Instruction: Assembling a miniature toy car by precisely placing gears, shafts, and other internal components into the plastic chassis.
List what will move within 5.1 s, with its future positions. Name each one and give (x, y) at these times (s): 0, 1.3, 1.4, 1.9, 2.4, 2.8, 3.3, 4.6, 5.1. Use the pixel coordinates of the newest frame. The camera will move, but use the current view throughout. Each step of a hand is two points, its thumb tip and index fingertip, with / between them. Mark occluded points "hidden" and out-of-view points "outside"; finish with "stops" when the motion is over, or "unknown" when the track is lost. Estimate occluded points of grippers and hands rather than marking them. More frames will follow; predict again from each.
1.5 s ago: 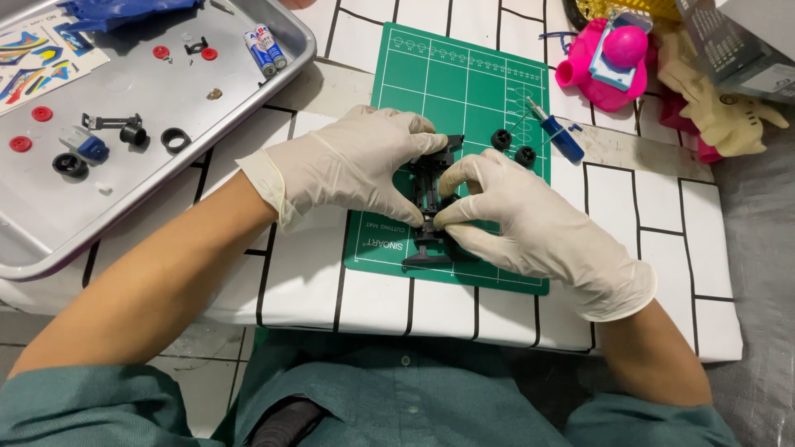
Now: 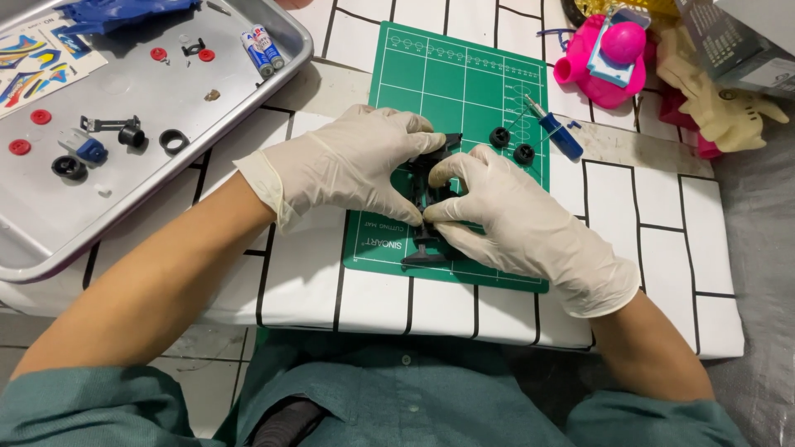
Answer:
left hand: (419, 228)/(446, 142) (419, 228)/(443, 147) (420, 229)/(442, 149) (420, 227)/(442, 150) (420, 228)/(443, 150) (420, 227)/(441, 153) (421, 227)/(444, 151) (98, 163)/(79, 119) (91, 153)/(95, 133)
right hand: (434, 225)/(424, 222) (441, 230)/(435, 226) (444, 224)/(437, 222) (441, 225)/(437, 223) (441, 224)/(435, 221) (441, 224)/(438, 222) (453, 200)/(448, 197) (490, 132)/(487, 114) (491, 132)/(487, 115)

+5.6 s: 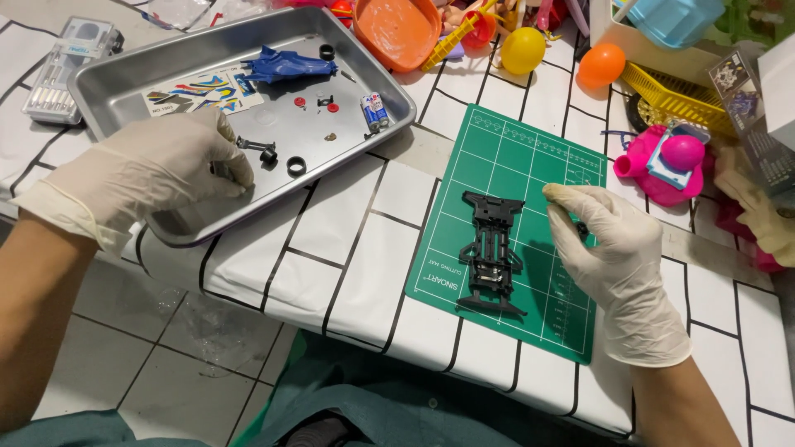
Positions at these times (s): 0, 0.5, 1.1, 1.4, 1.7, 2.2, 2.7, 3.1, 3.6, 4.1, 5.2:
small silver motor with blue end cap: hidden hidden hidden hidden (546, 177) (551, 157) (554, 168) (552, 173) (561, 180) (545, 189) (544, 182)
tiny white pinion gear: hidden hidden hidden hidden hidden hidden (539, 199) (536, 206) (536, 216) hidden (514, 214)
left hand: (237, 197)/(244, 191) (534, 188)/(539, 177) (544, 205)/(550, 187) (550, 195)/(563, 180) (538, 166)/(558, 166) (556, 175)/(559, 148) (559, 190)/(563, 160) (560, 192)/(568, 167) (553, 186)/(570, 167) (541, 194)/(555, 185) (539, 183)/(552, 178)
right hand: (553, 204)/(550, 190) (560, 201)/(576, 184) (546, 196)/(554, 193) (548, 193)/(558, 186) (553, 184)/(564, 172) (554, 188)/(566, 173) (550, 192)/(561, 174) (546, 203)/(560, 186) (538, 214)/(559, 199) (527, 214)/(545, 207) (516, 208)/(534, 203)

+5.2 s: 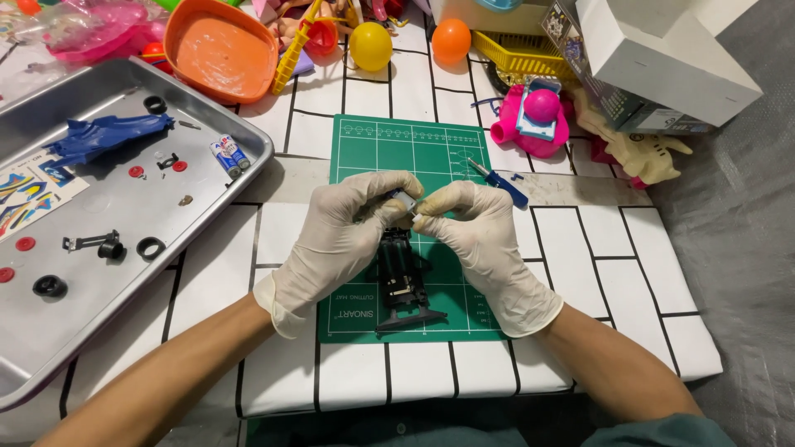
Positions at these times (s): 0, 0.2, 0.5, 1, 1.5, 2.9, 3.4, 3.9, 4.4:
small silver motor with blue end cap: (405, 202) (404, 201) (407, 204) (400, 191) (412, 212) (412, 207) (412, 218) hidden hidden
left hand: (409, 197)/(418, 189) (410, 195)/(419, 185) (412, 199)/(423, 189) (407, 189)/(419, 181) (413, 191)/(437, 191) (442, 219)/(440, 186) (441, 230)/(439, 209) (437, 233)/(439, 217) (433, 232)/(440, 226)
right hand: (404, 221)/(420, 210) (405, 220)/(421, 212) (407, 221)/(424, 212) (403, 209)/(416, 198) (403, 236)/(422, 204) (414, 205)/(420, 187) (409, 218)/(412, 199) (407, 222)/(409, 206) (408, 223)/(411, 210)

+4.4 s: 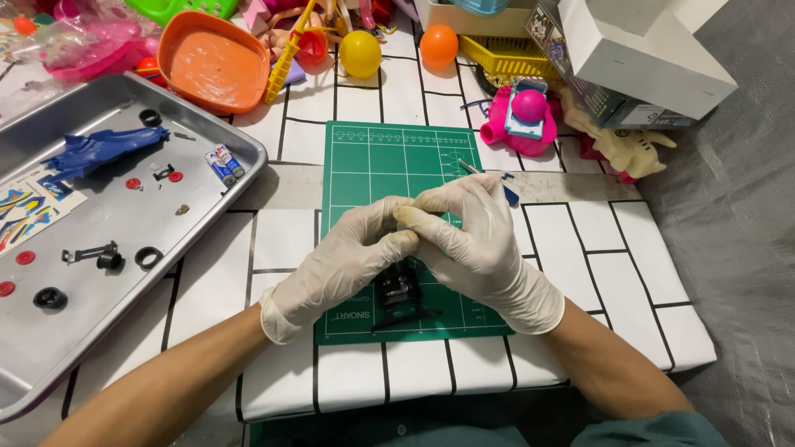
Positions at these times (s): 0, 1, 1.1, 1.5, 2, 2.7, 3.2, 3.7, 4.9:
small silver motor with blue end cap: hidden (411, 228) (417, 223) (419, 227) (413, 232) (419, 246) (414, 231) (415, 209) (413, 213)
tiny white pinion gear: hidden (410, 231) (417, 228) (422, 232) (415, 238) (407, 242) (408, 230) (426, 215) hidden
left hand: (425, 231)/(432, 226) (409, 218)/(436, 220) (392, 203)/(435, 218) (396, 201)/(435, 225) (426, 244)/(436, 223) (409, 245)/(438, 244) (411, 222)/(436, 223) (404, 200)/(417, 185) (392, 193)/(401, 175)
right hand: (400, 224)/(401, 210) (409, 218)/(414, 206) (414, 213)/(419, 204) (414, 223)/(420, 206) (407, 230)/(414, 214) (418, 232)/(413, 221) (417, 221)/(408, 202) (411, 210)/(411, 182) (422, 223)/(419, 201)

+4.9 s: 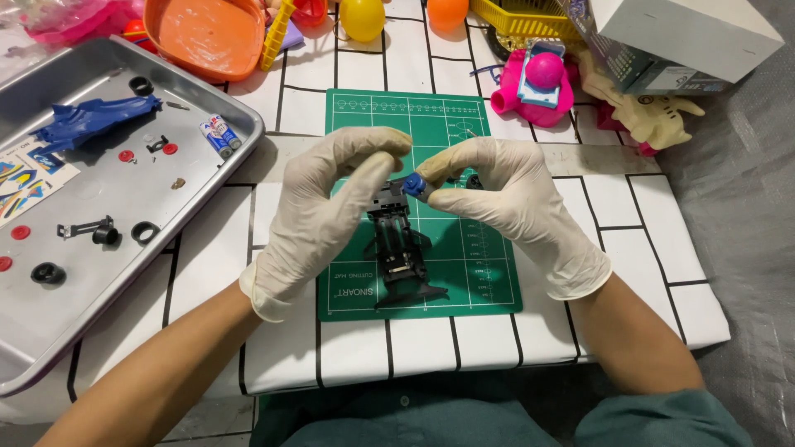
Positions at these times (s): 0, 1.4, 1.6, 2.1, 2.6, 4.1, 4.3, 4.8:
small silver motor with blue end cap: (417, 186) hidden hidden hidden (399, 260) stops
left hand: (394, 164)/(404, 144) (390, 262)/(399, 250) (388, 260)/(396, 250) (387, 263)/(393, 254) (398, 260)/(398, 246) (396, 276)/(400, 258) stops
right hand: (427, 197)/(424, 173) (401, 267)/(392, 264) (403, 265)/(394, 267) (404, 258)/(392, 265) (407, 253)/(399, 254) (421, 257)/(409, 254) stops

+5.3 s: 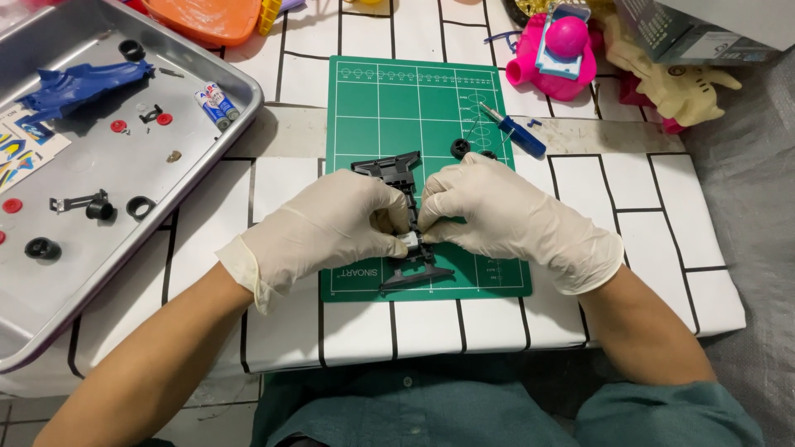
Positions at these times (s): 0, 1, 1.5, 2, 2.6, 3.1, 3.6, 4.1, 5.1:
left hand: (405, 252)/(407, 235) (407, 251)/(409, 234) (409, 242)/(411, 231) (403, 244)/(406, 231) (402, 247)/(412, 235) (402, 173)/(391, 179) (389, 157)/(389, 124) (381, 136)/(379, 133) outside
right hand: (427, 235)/(424, 232) (428, 228)/(426, 224) (429, 229)/(427, 222) (412, 247)/(408, 238) (405, 242)/(408, 232) (502, 94)/(509, 90) (491, 138)/(502, 109) (500, 153)/(503, 122) (494, 174)/(484, 162)

